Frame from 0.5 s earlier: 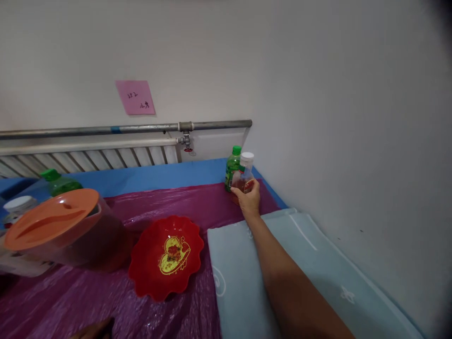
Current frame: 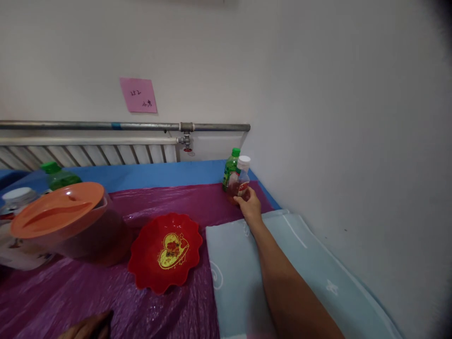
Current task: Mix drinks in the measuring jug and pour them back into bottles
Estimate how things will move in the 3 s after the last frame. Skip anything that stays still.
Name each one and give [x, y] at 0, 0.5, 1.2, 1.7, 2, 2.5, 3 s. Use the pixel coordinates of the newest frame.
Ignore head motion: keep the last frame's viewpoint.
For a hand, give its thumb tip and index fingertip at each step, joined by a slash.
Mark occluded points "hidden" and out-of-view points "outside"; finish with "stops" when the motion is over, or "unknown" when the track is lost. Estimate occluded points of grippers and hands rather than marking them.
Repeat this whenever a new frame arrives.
clear bottle with yellow fruit label: [14, 243] [14, 243] [14, 243] [15, 244] outside [123, 298] [167, 242]
white cap of yellow-label bottle: outside outside outside outside outside [25, 307] [88, 307]
right hand: [236, 196]/[242, 186] [237, 195]/[245, 188] [184, 218]/[183, 215] [191, 217]/[190, 214] [189, 217]/[187, 214] outside/[112, 261] [160, 273]/[157, 222]

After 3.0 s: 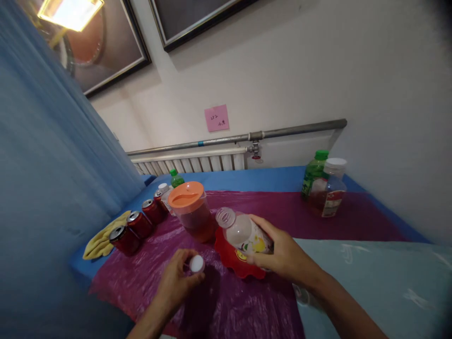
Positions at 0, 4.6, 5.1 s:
white cap of yellow-label bottle: [196, 264] [206, 276] [206, 276]
right hand: [248, 257]/[240, 218] [249, 248]/[246, 212] [249, 248]/[246, 212]

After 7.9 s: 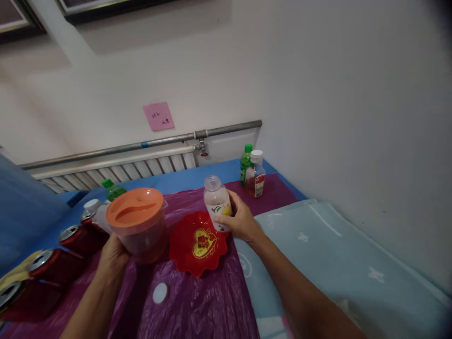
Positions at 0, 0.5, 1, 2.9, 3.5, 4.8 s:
clear bottle with yellow fruit label: [218, 205] [221, 202] [219, 202] [259, 183] [264, 189] [264, 190]
white cap of yellow-label bottle: [160, 293] [160, 293] [158, 292] [259, 162] [267, 172] [267, 170]
clear bottle with pink fruit label: [100, 218] [100, 218] [100, 218] [100, 218] [100, 218] [56, 285]
white cap of pink-label bottle: [92, 204] [92, 204] [92, 204] [92, 204] [92, 204] [12, 267]
right hand: [213, 218]/[219, 190] [215, 213]/[221, 189] [214, 215]/[220, 189] [250, 190]/[266, 175] [258, 191]/[275, 177] [206, 225]/[202, 212]

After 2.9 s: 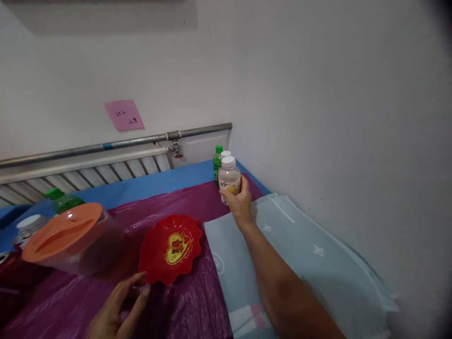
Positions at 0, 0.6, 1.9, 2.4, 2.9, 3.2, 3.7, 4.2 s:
white cap of yellow-label bottle: [228, 162] [236, 171] stops
clear bottle with pink fruit label: [34, 237] [34, 237] outside [134, 302] [168, 237] [174, 228] [176, 227] [166, 231]
white cap of pink-label bottle: [30, 222] [30, 222] outside [88, 299] [108, 311] stops
measuring jug with orange lid: [85, 245] [85, 245] [85, 245] [85, 245] [85, 245] [85, 245] [87, 240] [70, 235]
left hand: [149, 290]/[145, 275] [137, 316]/[139, 303] outside [92, 303]/[91, 280] [114, 317]/[111, 294] [59, 269]/[74, 263] [81, 236]/[90, 235] [50, 232]/[59, 229]
right hand: [221, 189]/[236, 174] [229, 189]/[244, 175] [178, 229]/[174, 215] [155, 319]/[128, 271] [166, 251]/[170, 209] [168, 240]/[176, 204] [170, 237]/[179, 205] [167, 246]/[169, 209]

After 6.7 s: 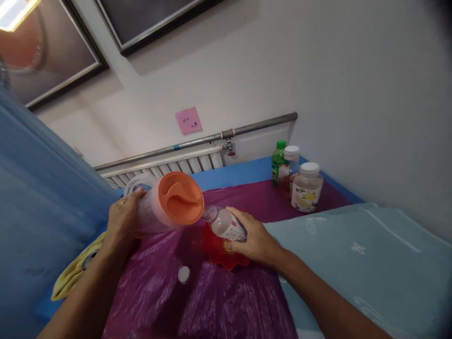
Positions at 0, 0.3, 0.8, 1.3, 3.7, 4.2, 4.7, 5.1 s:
white cap of pink-label bottle: [184, 274] [184, 274] [184, 274] [184, 274] [184, 274] [184, 274] [184, 274] [185, 261]
right hand: [230, 242]/[223, 208] [230, 242]/[223, 208] [230, 243]/[223, 208] [230, 243]/[223, 209] [230, 237]/[230, 204] stops

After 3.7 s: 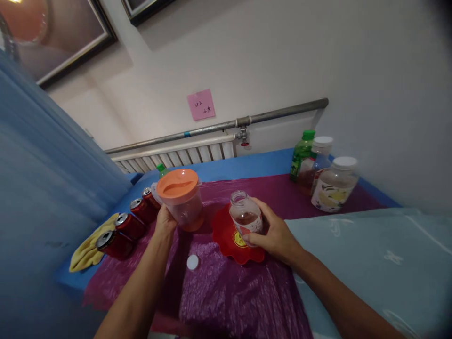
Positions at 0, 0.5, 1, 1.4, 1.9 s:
white cap of pink-label bottle: [193, 262] [193, 262] [193, 262] [195, 250] [225, 209]
right hand: [245, 232]/[245, 197] [245, 233]/[245, 198] [245, 231]/[247, 196] [244, 233]/[245, 198] [240, 240]/[238, 203]

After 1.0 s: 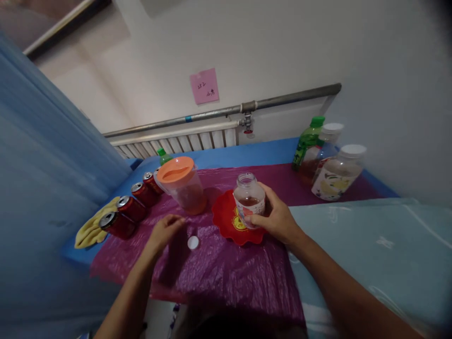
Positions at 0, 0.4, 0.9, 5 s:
clear bottle with pink fruit label: [249, 201] [248, 202] [246, 209] [280, 154]
white cap of pink-label bottle: [193, 243] [196, 232] [228, 193] [285, 131]
right hand: [246, 215]/[250, 182] [246, 217]/[248, 184] [241, 223]/[240, 189] [256, 183]/[258, 178]

